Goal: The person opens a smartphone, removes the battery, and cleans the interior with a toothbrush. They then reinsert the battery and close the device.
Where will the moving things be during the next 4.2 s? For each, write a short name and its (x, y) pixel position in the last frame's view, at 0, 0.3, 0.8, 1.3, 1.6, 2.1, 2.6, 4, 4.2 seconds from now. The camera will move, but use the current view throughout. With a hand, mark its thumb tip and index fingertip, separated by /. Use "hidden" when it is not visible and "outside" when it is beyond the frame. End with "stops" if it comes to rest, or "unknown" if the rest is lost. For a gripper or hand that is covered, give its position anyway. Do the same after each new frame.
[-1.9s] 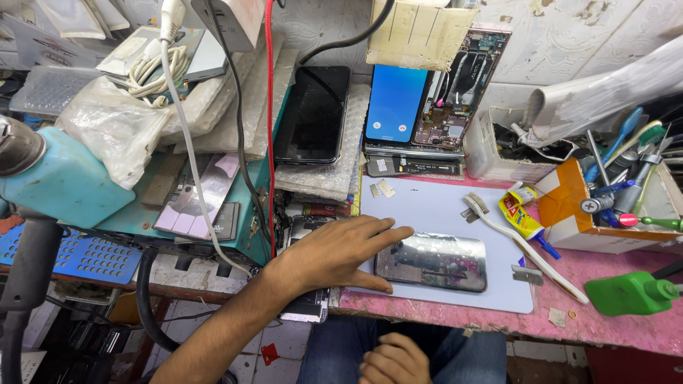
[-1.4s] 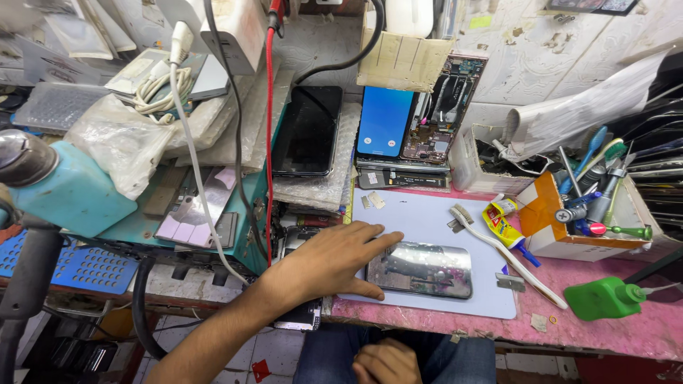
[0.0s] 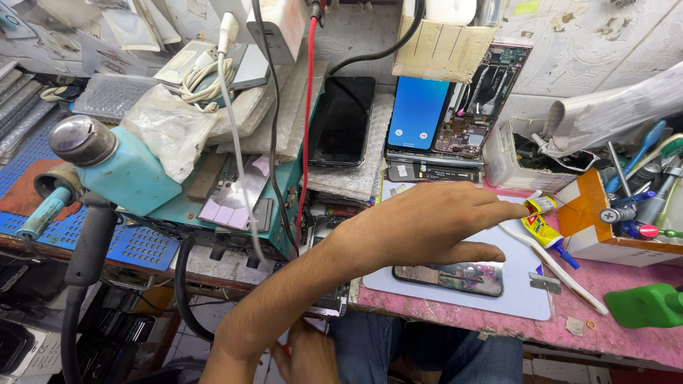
dark smartphone with smudged glass: (448, 274) (448, 274) (448, 274) (448, 274) (448, 274) (443, 263) (456, 266) (445, 207) (441, 203)
phone screen assembly with black backing: (329, 293) (329, 293) (329, 293) (324, 286) (337, 292) (469, 325) (477, 322) (437, 265) (432, 261)
white charging cable: (239, 165) (220, 176) (221, 168) stops
left hand: (501, 263)/(525, 211) (493, 253)/(508, 221) (439, 236)/(448, 227) (437, 215)/(444, 208) (440, 237)/(448, 226) (442, 253)/(452, 232) (438, 289)/(467, 253) (455, 247)/(474, 225) (446, 263)/(456, 251)
right hand: (270, 347)/(290, 314) (251, 363)/(258, 331) (291, 375)/(277, 353) (341, 335)/(331, 315) (354, 331)/(351, 322) (481, 380)/(469, 379) (470, 373)/(465, 372) (423, 299)/(428, 282) (522, 297)/(525, 276)

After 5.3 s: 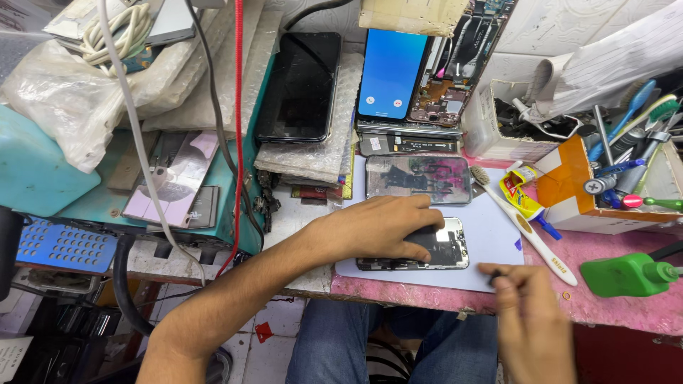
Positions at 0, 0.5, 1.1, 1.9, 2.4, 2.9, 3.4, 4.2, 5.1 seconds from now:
phone screen assembly with black backing: (413, 246) (413, 243) (403, 273) stops
small metal razor blade: (495, 277) hidden hidden (448, 221) (442, 227) (440, 230) (437, 232) (436, 239) (436, 250)
left hand: (428, 262)/(434, 228) (424, 241)/(415, 221) (419, 255)/(409, 219) stops
right hand: (504, 278)/(509, 284) (460, 279)/(466, 266) (454, 241)/(458, 239) (453, 225)/(448, 220) (448, 230)/(443, 222) (446, 228)/(441, 221) (444, 232)/(442, 227) (440, 240)/(440, 235) (441, 252)/(439, 248)

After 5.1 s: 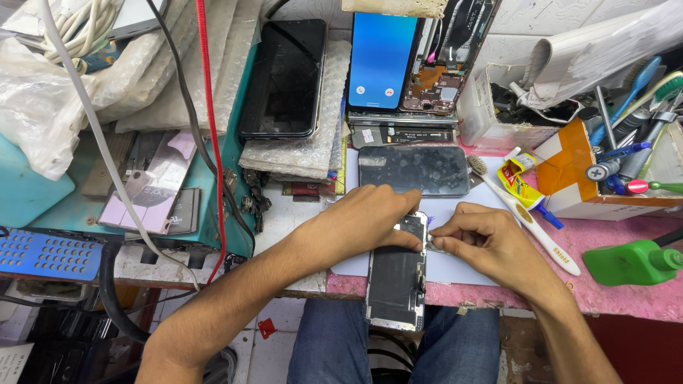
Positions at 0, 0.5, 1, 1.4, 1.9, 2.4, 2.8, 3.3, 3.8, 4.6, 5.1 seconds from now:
small metal razor blade: (434, 244) (434, 242) (435, 246) (434, 245) (434, 250) (433, 259) (451, 230) (468, 220) (446, 252) (436, 257) (433, 259)
left hand: (419, 255)/(405, 213) (420, 253)/(405, 213) (420, 254)/(407, 213) (420, 254)/(408, 212) (420, 254)/(408, 212) (419, 253)/(406, 212) (425, 247)/(409, 214) (422, 265)/(434, 242) (421, 235)/(422, 225) (403, 214)/(413, 209) (401, 213)/(409, 205)
right hand: (440, 246)/(438, 242) (439, 243)/(434, 235) (440, 246)/(434, 238) (441, 246)/(435, 238) (440, 253)/(435, 250) (441, 262)/(435, 257) (459, 231)/(456, 225) (476, 217)/(475, 217) (453, 252)/(450, 247) (442, 257)/(436, 250) (440, 258)/(434, 249)

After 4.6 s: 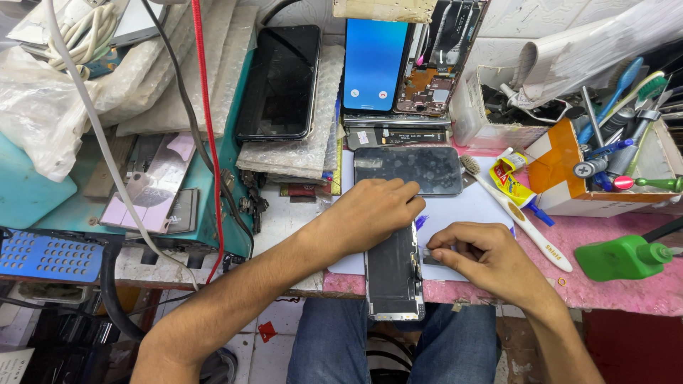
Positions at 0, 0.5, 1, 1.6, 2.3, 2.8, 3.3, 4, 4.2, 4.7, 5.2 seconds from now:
small metal razor blade: (430, 256) (428, 257) (427, 265) (436, 251) (440, 251) (446, 249) (456, 237) (444, 230) (446, 229) (453, 232) (453, 241)
left hand: (398, 214)/(407, 209) (396, 213)/(403, 205) (396, 214)/(403, 206) (405, 248)/(416, 228) (379, 288)/(424, 238) (369, 295)/(421, 239) (398, 289)/(398, 220) (400, 274)/(403, 240) (401, 280)/(405, 239) (384, 298)/(417, 233) (379, 287)/(406, 227)
right hand: (436, 256)/(430, 249) (434, 256)/(429, 248) (433, 262)/(427, 258) (442, 249)/(436, 242) (444, 248)/(438, 242) (452, 246)/(445, 241) (465, 233)/(460, 226) (453, 238)/(447, 220) (455, 237)/(449, 220) (463, 231)/(455, 220) (459, 248)/(456, 234)

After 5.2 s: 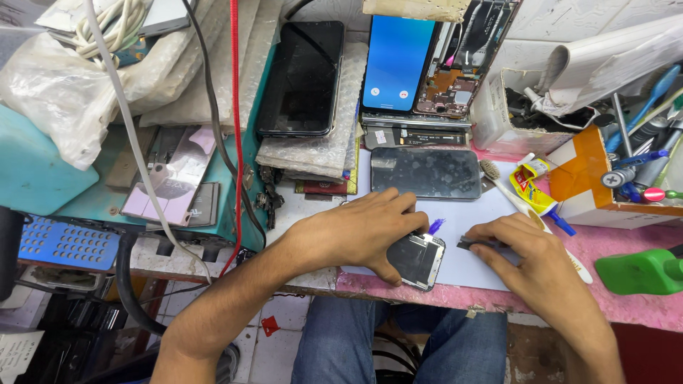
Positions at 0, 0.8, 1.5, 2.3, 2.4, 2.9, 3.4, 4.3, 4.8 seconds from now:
small metal razor blade: (466, 243) (442, 233) (438, 234) (442, 236) (440, 234) (442, 233) (438, 231) (445, 233) (438, 230)
right hand: (473, 251)/(470, 236) (450, 233)/(438, 224) (450, 237)/(434, 225) (454, 241)/(435, 228) (453, 237)/(435, 224) (453, 237)/(435, 224) (449, 236)/(431, 222) (455, 239)/(438, 219) (447, 234)/(432, 216)

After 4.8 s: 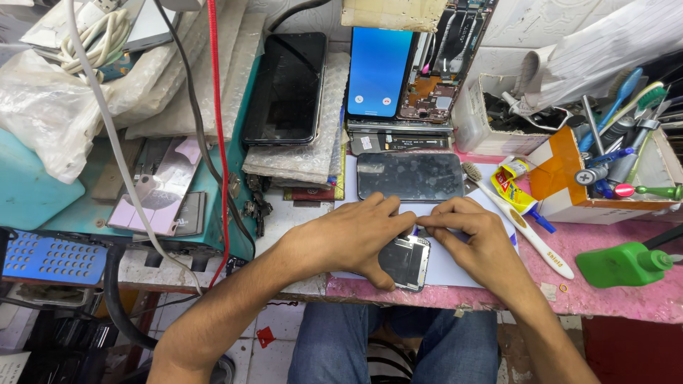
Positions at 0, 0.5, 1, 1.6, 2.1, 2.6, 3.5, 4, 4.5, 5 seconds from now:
left hand: (385, 289)/(406, 226) (385, 289)/(404, 229) (384, 287)/(404, 227) (387, 288)/(399, 230) (390, 298)/(399, 226) (400, 303)/(410, 227) stops
right hand: (435, 236)/(420, 218) (440, 235)/(422, 217) (440, 234)/(422, 221) (441, 239)/(428, 227) (444, 232)/(436, 221) (440, 231)/(435, 223) (440, 233)/(435, 225) (436, 238)/(433, 233) (439, 234)/(434, 226) (434, 238)/(433, 234)

